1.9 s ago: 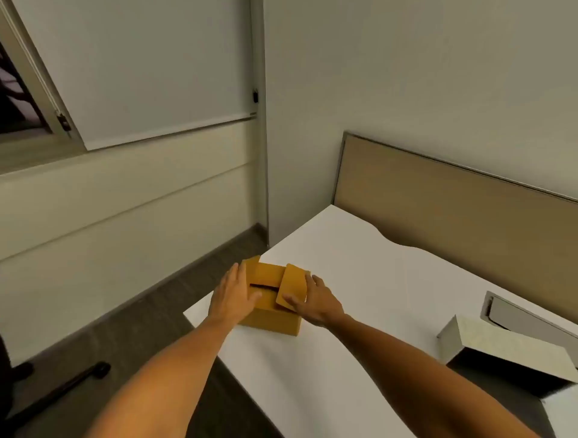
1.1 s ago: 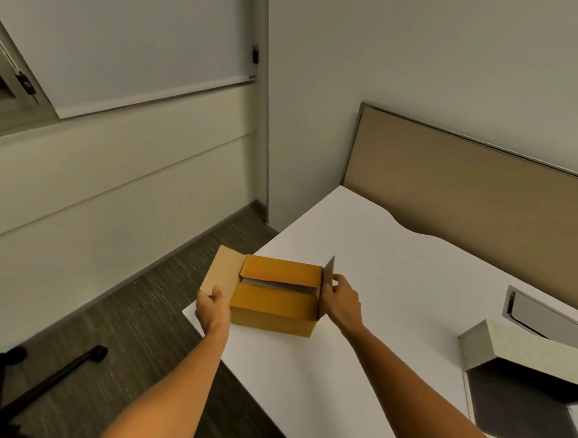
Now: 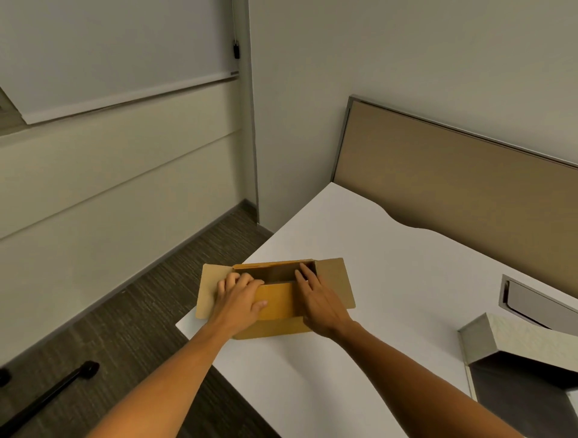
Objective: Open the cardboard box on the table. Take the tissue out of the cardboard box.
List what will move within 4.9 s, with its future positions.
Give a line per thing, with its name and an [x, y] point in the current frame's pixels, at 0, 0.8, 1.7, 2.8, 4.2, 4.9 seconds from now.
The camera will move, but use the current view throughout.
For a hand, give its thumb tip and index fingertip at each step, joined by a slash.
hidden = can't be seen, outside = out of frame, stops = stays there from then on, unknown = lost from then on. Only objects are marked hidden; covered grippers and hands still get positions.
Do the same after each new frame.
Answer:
stack of white tissues: hidden [272, 302] [272, 302] [274, 306] [283, 295] [321, 291]
left hand: [267, 300]/[263, 280] [253, 363]/[254, 346] [255, 286]/[264, 274] [255, 313]/[260, 288] [263, 298]/[279, 270] [289, 277]/[277, 268]
right hand: [303, 311]/[298, 268] [297, 291]/[281, 264] [276, 291]/[277, 276] [289, 318]/[291, 296] [298, 297]/[287, 284] [354, 289]/[345, 284]

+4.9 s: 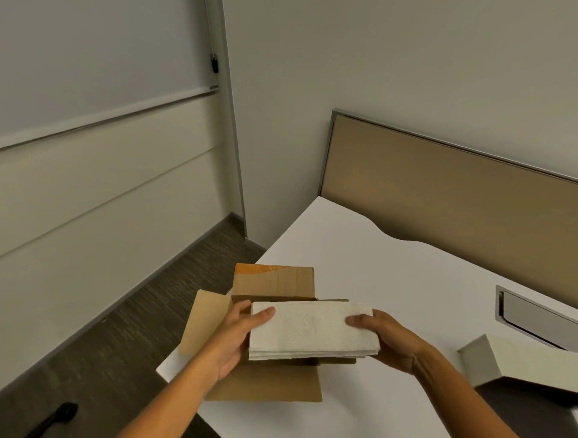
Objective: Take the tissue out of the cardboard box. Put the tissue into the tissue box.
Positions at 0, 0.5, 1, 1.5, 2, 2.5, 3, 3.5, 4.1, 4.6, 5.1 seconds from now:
stack of white tissues: [312, 330] outside outside outside outside outside outside outside outside outside outside
left hand: [277, 316]/[264, 302] outside/[345, 390] outside outside outside outside outside [504, 416]/[499, 421] [504, 402]/[487, 404] [498, 396]/[494, 410] [496, 395]/[489, 410]
right hand: [348, 326]/[338, 317] outside/[433, 435] outside outside outside outside outside outside outside outside outside

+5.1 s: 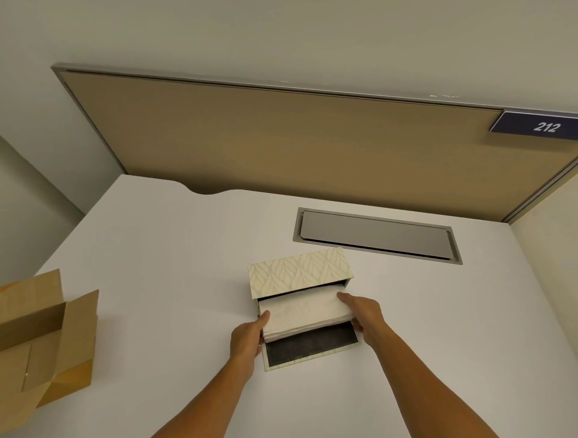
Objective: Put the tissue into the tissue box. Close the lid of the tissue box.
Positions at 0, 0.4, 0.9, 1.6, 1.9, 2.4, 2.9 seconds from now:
stack of white tissues: [305, 312] [308, 313] [310, 332] [310, 332] hidden hidden hidden
patterned cream tissue box: [302, 285] [302, 285] [308, 284] [308, 308] [308, 315] [310, 324] [311, 328]
left hand: [269, 314]/[266, 329] [265, 312]/[242, 313] [279, 304]/[266, 255] [269, 347]/[264, 294] [272, 372]/[268, 317] [271, 421]/[277, 350] outside/[282, 371]
right hand: [337, 295]/[346, 303] [344, 289]/[349, 294] [333, 289]/[335, 245] [335, 322]/[344, 273] [339, 331]/[353, 289] [341, 354]/[357, 317] [339, 364]/[356, 323]

